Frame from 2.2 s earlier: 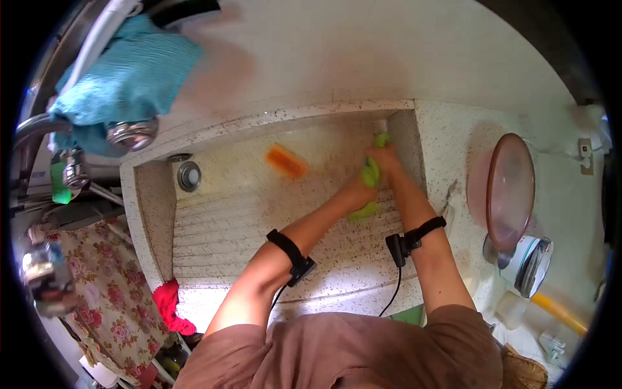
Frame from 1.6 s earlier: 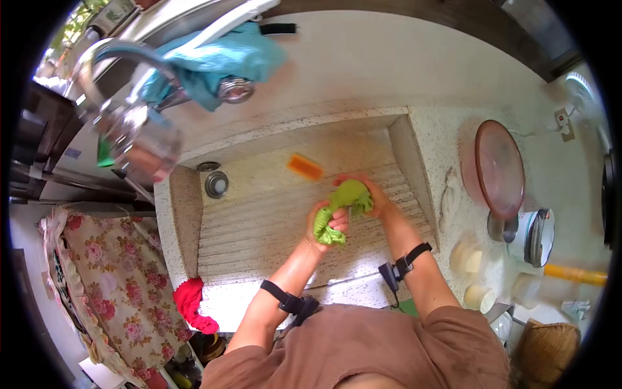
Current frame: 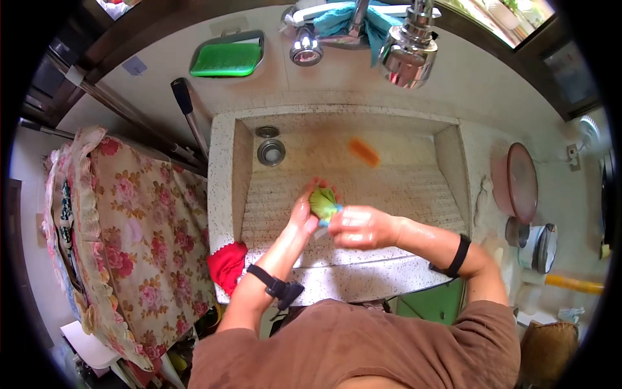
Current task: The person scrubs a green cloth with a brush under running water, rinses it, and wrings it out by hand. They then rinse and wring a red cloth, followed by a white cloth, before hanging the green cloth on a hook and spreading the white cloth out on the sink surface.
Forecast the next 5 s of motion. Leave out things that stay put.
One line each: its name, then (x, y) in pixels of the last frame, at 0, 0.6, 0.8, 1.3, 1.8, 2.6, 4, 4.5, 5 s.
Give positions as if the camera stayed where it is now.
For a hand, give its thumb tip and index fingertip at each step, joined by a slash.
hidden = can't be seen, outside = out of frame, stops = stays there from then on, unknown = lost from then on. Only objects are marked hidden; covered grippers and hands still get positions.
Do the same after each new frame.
green cloth: (324, 204) (364, 196) (373, 202) (363, 202) (362, 186) (355, 211) (350, 175) (316, 186) (364, 227)
left hand: (310, 179)/(320, 179) (418, 221)/(404, 216) (422, 234)/(410, 229) (400, 221)/(394, 220) (373, 208)/(370, 206) (331, 174)/(340, 182) (341, 154)/(333, 150) (331, 207)/(316, 194) (346, 214)/(349, 212)
right hand: (345, 241)/(349, 238) (352, 188)/(350, 191) (350, 194)/(353, 199) (342, 200)/(347, 202) (348, 180)/(352, 183) (379, 236)/(372, 226) (359, 140)/(356, 147) (351, 177)/(348, 172) (382, 232)/(384, 179)

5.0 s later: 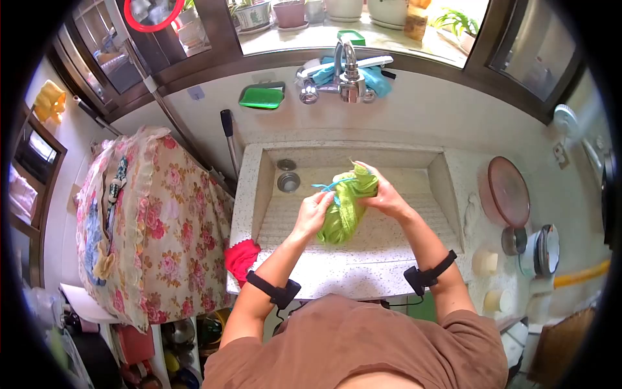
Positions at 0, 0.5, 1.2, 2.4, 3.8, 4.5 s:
green cloth: (345, 202) (313, 200) (329, 211) (397, 182) (364, 265) (171, 164)
left hand: (332, 195)/(337, 198) (308, 191)/(312, 187) (329, 181)/(336, 182) (311, 196)/(314, 189) (315, 241)/(313, 240) (127, 139)/(124, 113)
right hand: (355, 199)/(354, 165) (318, 205)/(329, 179) (376, 191)/(372, 179) (481, 138)/(475, 138) (435, 267)/(431, 265) (373, 228)/(369, 218)

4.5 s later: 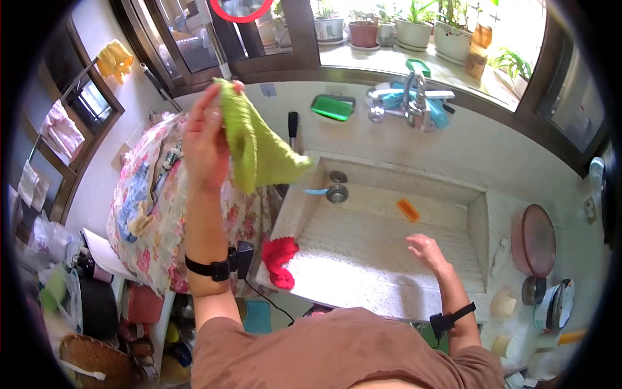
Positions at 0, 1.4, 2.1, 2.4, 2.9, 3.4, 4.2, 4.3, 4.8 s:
green cloth: (255, 144) (278, 134) (278, 122) stops
red cloth: (279, 260) (279, 260) (285, 254) (384, 258) (441, 236) (407, 223) (439, 198) (438, 176) (428, 190)
left hand: (222, 109)/(222, 86) (268, 95)/(262, 91) (297, 267)/(296, 249) (380, 244)/(382, 239) (430, 239)/(432, 225) (416, 227)/(416, 222) (435, 181)/(446, 181) (441, 174)/(446, 170) (468, 234)/(473, 207)
right hand: (410, 250)/(409, 240) (397, 294)/(401, 288) (399, 270)/(398, 268) (403, 245)/(401, 231) (441, 241)/(441, 232) (406, 253)/(404, 237) (431, 136)/(434, 142) (429, 136)/(433, 143) (404, 191)/(407, 184)

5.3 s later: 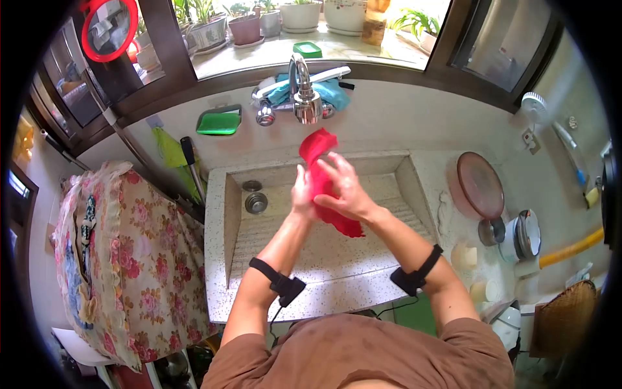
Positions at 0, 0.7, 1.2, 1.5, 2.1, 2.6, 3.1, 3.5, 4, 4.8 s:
red cloth: (324, 183) (309, 188) (360, 200) (333, 222) (243, 256) (234, 292) (234, 307) stops
white cloth: (444, 211) (444, 211) (444, 211) (444, 211) (444, 211) (436, 198) (276, 225) (240, 237) (264, 237) (318, 213)
left hand: (298, 165)/(326, 160) (330, 216)/(333, 201) (317, 240)/(323, 227) (324, 199)/(333, 209) (237, 233)/(247, 231) (229, 289)/(222, 276) (256, 238)/(261, 220) (190, 230)/(199, 218) (256, 223)/(263, 205) (239, 210)/(243, 202)
right hand: (320, 187)/(322, 173) (309, 213)/(301, 204) (359, 181)/(348, 186) (364, 174)/(338, 174) (412, 205)/(414, 198) (436, 203)/(435, 200) (302, 233)/(296, 229) (297, 218)/(291, 207) (290, 238)/(283, 176) (401, 164)/(383, 171)

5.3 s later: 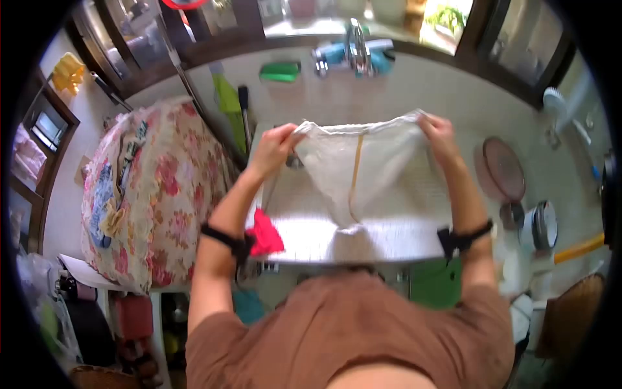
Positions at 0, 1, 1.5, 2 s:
white cloth: (357, 165) (410, 202) (387, 185) (357, 189)
left hand: (304, 135)/(302, 137) (361, 224)/(360, 221) (320, 158)/(321, 157) (316, 208)/(320, 202)
right hand: (417, 117)/(414, 127) (421, 154)/(425, 138) (456, 156)/(452, 152) (430, 198)/(431, 200)

